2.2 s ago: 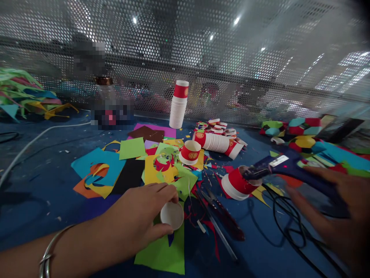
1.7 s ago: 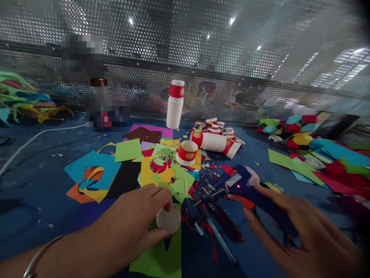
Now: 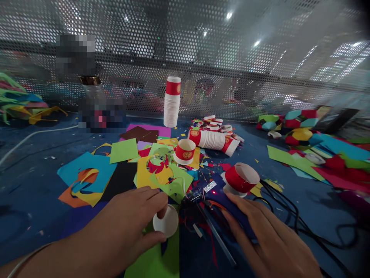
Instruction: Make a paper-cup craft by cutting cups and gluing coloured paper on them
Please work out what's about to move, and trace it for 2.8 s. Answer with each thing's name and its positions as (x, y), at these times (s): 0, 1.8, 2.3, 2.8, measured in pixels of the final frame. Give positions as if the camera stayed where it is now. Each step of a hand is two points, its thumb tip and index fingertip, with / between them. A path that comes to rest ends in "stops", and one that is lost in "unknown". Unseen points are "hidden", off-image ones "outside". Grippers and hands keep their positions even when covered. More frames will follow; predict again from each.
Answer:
blue hot glue gun: (220, 195) hidden hidden (240, 221)

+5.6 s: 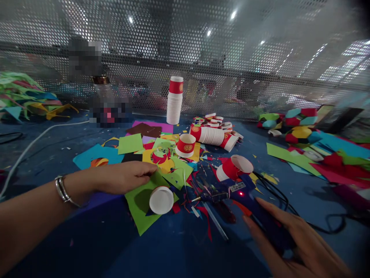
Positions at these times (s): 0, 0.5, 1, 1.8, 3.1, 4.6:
blue hot glue gun: hidden hidden (230, 186) (202, 179) (223, 193) (234, 193)
white cut paper-cup base: (161, 200) (158, 207) (168, 215) (169, 214) (169, 215) (170, 218)
green paper sheet with a slit: (147, 201) (144, 203) (161, 210) (159, 203) (161, 205) (161, 209)
left hand: (152, 179)/(157, 182) (156, 182)/(161, 190) (171, 185)/(181, 180) (169, 238)/(175, 228) (169, 233)/(171, 233) (145, 205)/(141, 200)

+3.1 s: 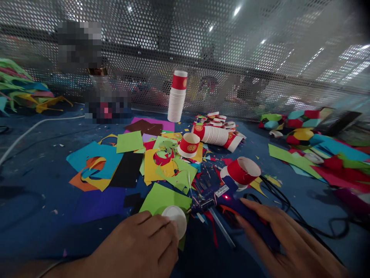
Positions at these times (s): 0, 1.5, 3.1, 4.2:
blue hot glue gun: (230, 198) (243, 198) (245, 203) (221, 187)
white cut paper-cup base: (174, 222) (174, 225) (166, 225) (173, 212)
green paper sheet with a slit: (164, 210) (164, 214) (172, 216) (182, 208)
left hand: (174, 243)/(177, 242) (147, 210)/(143, 204) (161, 191)/(172, 185) (172, 229)/(175, 204)
right hand: (245, 225)/(243, 201) (254, 228)/(257, 203) (258, 233)/(259, 206) (227, 206)/(229, 187)

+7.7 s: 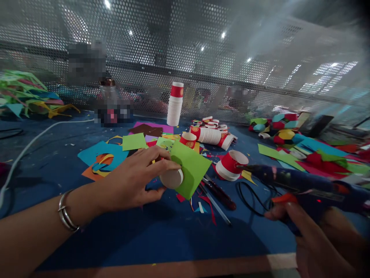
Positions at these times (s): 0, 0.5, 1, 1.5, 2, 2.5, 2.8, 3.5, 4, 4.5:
blue hot glue gun: hidden hidden (272, 149) (251, 154) stops
white cut paper-cup base: (172, 176) (161, 182) (158, 183) (163, 172) (167, 167) (177, 167) (175, 163) (175, 163) (175, 162) (177, 165)
green paper sheet with a slit: (187, 167) (173, 178) (166, 179) (174, 167) (172, 150) (180, 153) (175, 151) (171, 151) (170, 149) (174, 151)
left hand: (162, 184)/(178, 170) (156, 192)/(168, 175) (158, 195)/(162, 176) (165, 185)/(164, 165) (167, 175)/(167, 159) unknown

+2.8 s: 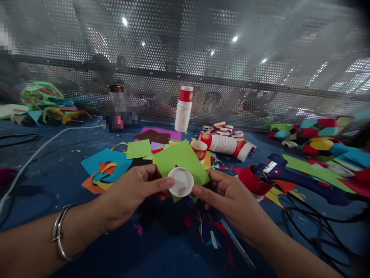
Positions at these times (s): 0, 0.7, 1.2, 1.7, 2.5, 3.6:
white cut paper-cup base: (180, 181) (181, 180) (181, 179) (183, 183) (184, 185) (170, 197)
green paper sheet with a slit: (181, 166) (176, 164) (175, 163) (179, 166) (181, 166) (186, 189)
left hand: (178, 181)/(176, 181) (180, 184)/(181, 180) (180, 186)/(181, 183) (183, 190)/(183, 175) (183, 190)/(184, 179) (169, 193)/(176, 179)
right hand: (190, 191)/(188, 182) (190, 190)/(193, 199) (189, 190)/(189, 190) (190, 192)/(189, 181) (191, 194)/(189, 179) (187, 201)/(192, 210)

